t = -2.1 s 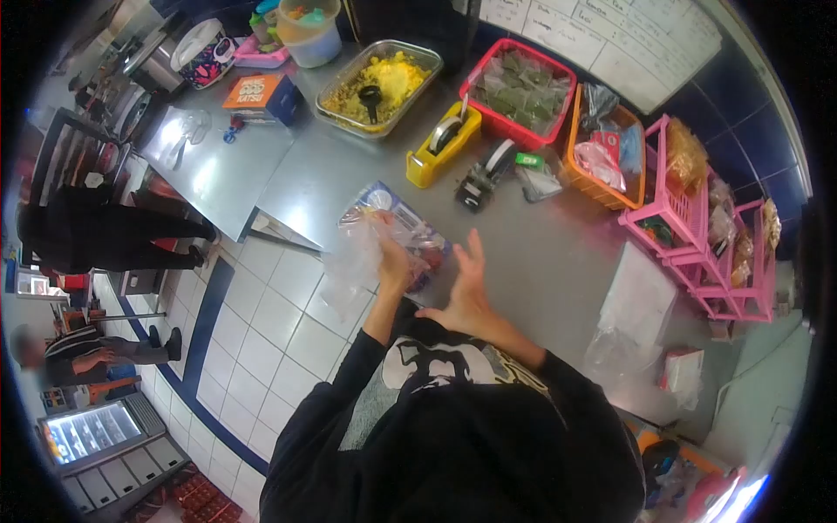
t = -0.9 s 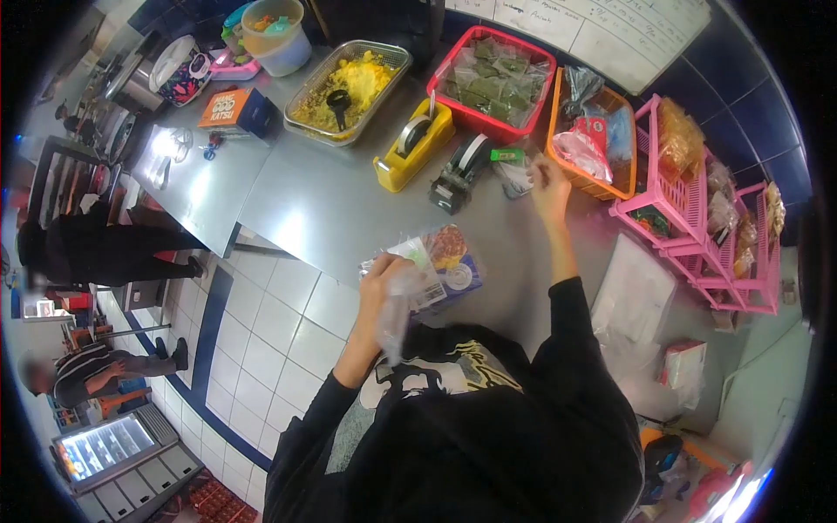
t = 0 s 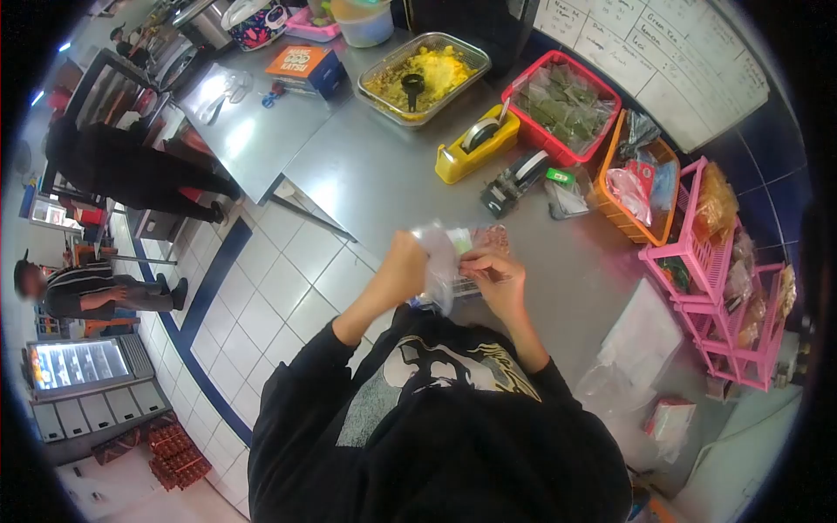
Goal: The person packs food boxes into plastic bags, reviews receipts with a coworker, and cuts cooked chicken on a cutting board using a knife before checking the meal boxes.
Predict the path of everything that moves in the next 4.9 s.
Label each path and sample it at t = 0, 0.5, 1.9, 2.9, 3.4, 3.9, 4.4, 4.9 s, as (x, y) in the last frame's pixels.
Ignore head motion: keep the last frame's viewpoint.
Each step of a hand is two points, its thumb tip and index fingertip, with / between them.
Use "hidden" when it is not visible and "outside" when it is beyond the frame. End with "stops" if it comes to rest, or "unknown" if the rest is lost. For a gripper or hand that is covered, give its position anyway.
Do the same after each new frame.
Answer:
blue food boxes in a clear bag: (458, 261) (454, 269) (458, 262) (648, 475) (672, 446) (688, 427) stops
left hand: (432, 259)/(440, 251) (446, 262)/(443, 257) (459, 259)/(450, 253) (672, 467)/(675, 457) (697, 432)/(694, 427) unknown
right hand: (465, 268)/(463, 265) (459, 264)/(463, 255) (485, 249)/(484, 253) outside unknown

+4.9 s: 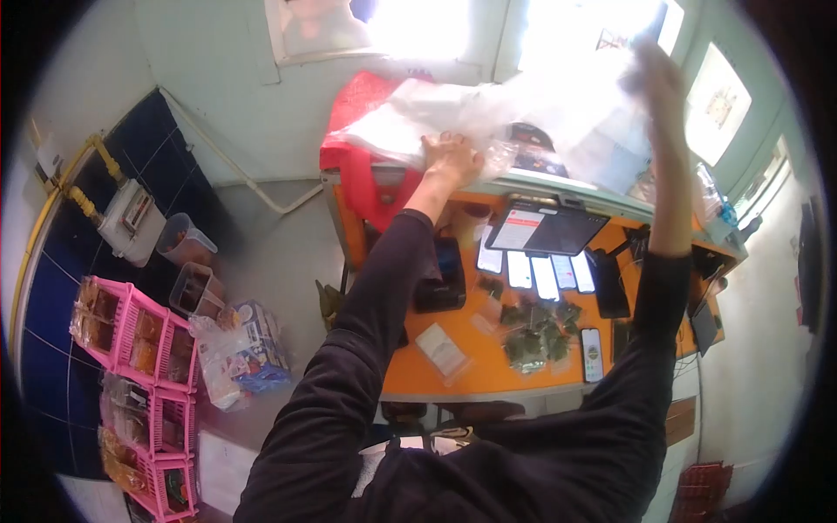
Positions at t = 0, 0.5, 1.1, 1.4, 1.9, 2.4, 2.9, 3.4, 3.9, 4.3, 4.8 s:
large clear plastic bag: (569, 111) (664, 492) outside outside outside hidden hidden hidden outside hidden hidden
left hand: (479, 156)/(468, 142) (505, 247)/(499, 186) outside outside unknown
right hand: (655, 47)/(651, 54) (730, 335)/(717, 314) (166, 488)/(179, 466) (194, 500)/(209, 491) outside unknown

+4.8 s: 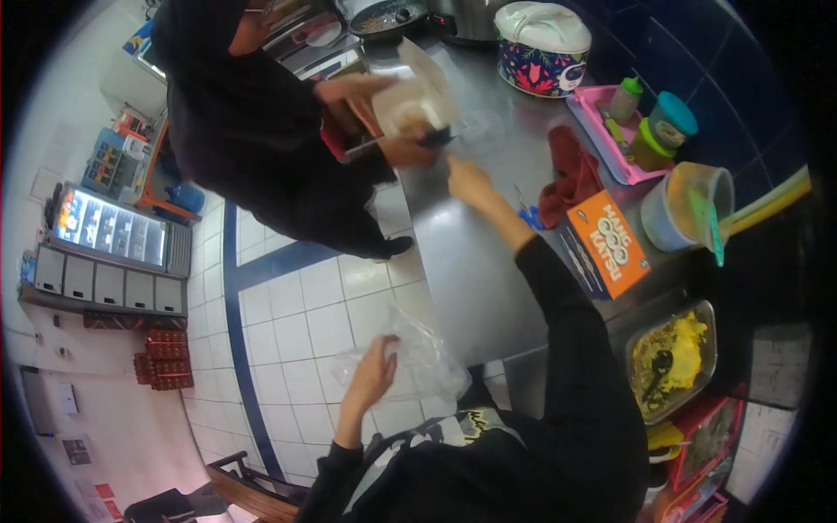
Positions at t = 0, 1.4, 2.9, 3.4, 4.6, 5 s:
large clear plastic bag: (412, 360) (379, 191) (388, 177) (389, 184) (432, 329) (457, 414)
white paper receipt: hidden (437, 133) (431, 135) (429, 140) (515, 343) (538, 412)
open meal box with rice and chicken: (416, 110) (416, 110) (414, 77) (415, 84) (499, 260) (557, 366)
left hand: (389, 358)/(391, 340) (446, 159)/(428, 144) (438, 159)/(427, 142) (438, 162)/(427, 147) (505, 350)/(504, 327) (533, 436)/(532, 416)
right hand: (454, 181)/(454, 163) (459, 132)/(468, 102) (434, 84)/(446, 87) (438, 86)/(444, 91) (537, 281)/(532, 278) (583, 387)/(577, 387)

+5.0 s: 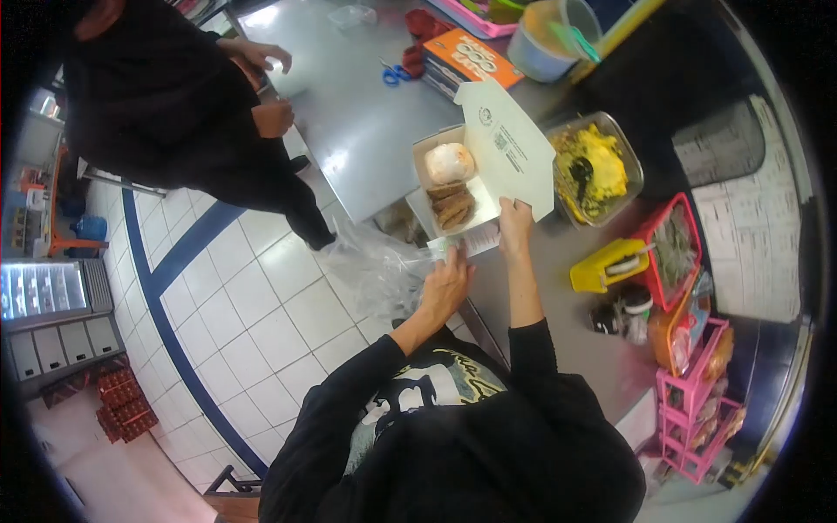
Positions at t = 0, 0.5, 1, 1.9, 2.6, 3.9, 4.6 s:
large clear plastic bag: (377, 268) (434, 293) (429, 288) (437, 297) (439, 315) hidden (400, 327)
white paper receipt: (466, 242) (498, 262) (500, 256) (500, 256) (495, 258) stops
open meal box with rice and chicken: (462, 179) (499, 201) stops
left hand: (471, 268)/(460, 243) (497, 290)/(492, 268) (494, 274)/(478, 250) (486, 291)/(489, 276) (451, 331)/(452, 313) (367, 378)/(361, 373) (471, 315)/(476, 271)
right hand: (502, 198)/(496, 203) (539, 230)/(535, 235) (534, 229)/(527, 230) (494, 288)/(497, 272) (498, 296)/(496, 275) (493, 295)/(492, 273) (487, 290)/(490, 265)

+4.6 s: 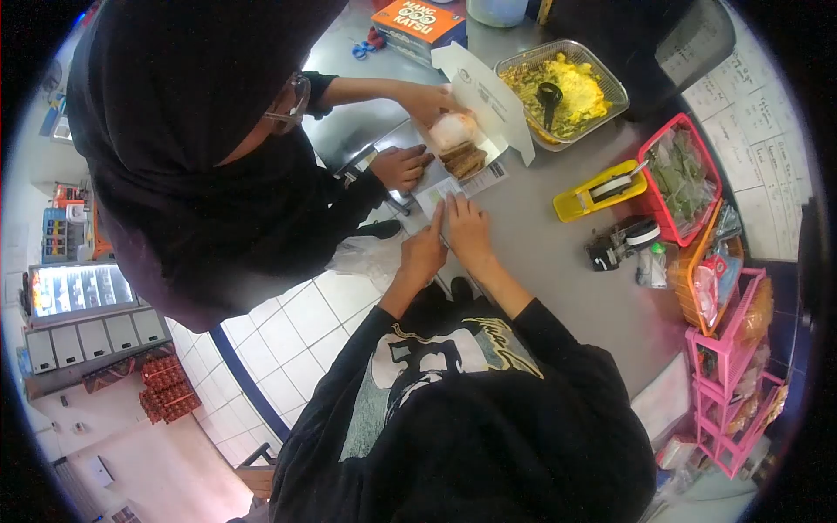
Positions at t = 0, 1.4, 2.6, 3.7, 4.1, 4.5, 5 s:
large clear plastic bag: (366, 258) (364, 256) (496, 470) (618, 438) (602, 370) (607, 376) (601, 367)
orange and blue Mang Katsu box: (418, 21) (418, 21) (759, 399) (628, 365) (630, 370) (622, 341) (610, 336)
left hand: (441, 247)/(438, 200) (401, 279)/(398, 241) (516, 488)/(579, 451) (558, 445)/(595, 417) (583, 349)/(591, 330) (575, 400)/(590, 351) (568, 371)/(585, 347)
right hand: (454, 220)/(453, 194) (479, 27)/(481, 6) unknown

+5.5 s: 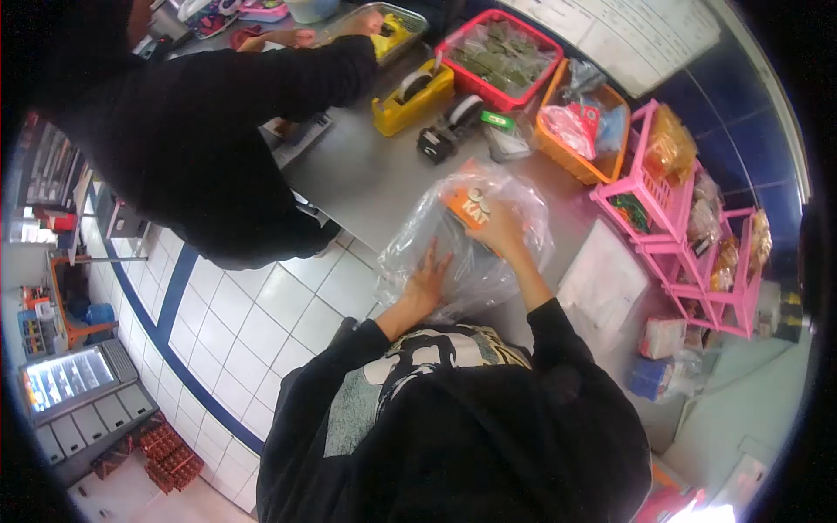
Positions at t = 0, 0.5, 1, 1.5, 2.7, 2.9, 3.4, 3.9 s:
orange and blue Mang Katsu box: hidden hidden hidden (289, 47) (87, 240) (103, 282) (442, 267) (428, 218)
left hand: (444, 301)/(450, 253) (165, 281)/(163, 273) (163, 104)/(163, 92) (237, 72)/(241, 56) (77, 259)/(62, 234) (90, 294)/(67, 254) (404, 273)/(427, 230) (391, 233)/(408, 215)
right hand: (469, 232)/(489, 212) (452, 236)/(464, 203) (445, 322)/(465, 321) (345, 382)/(364, 385) (117, 221)/(105, 203) (101, 292)/(76, 254) (421, 297)/(435, 215) (416, 255)/(458, 203)

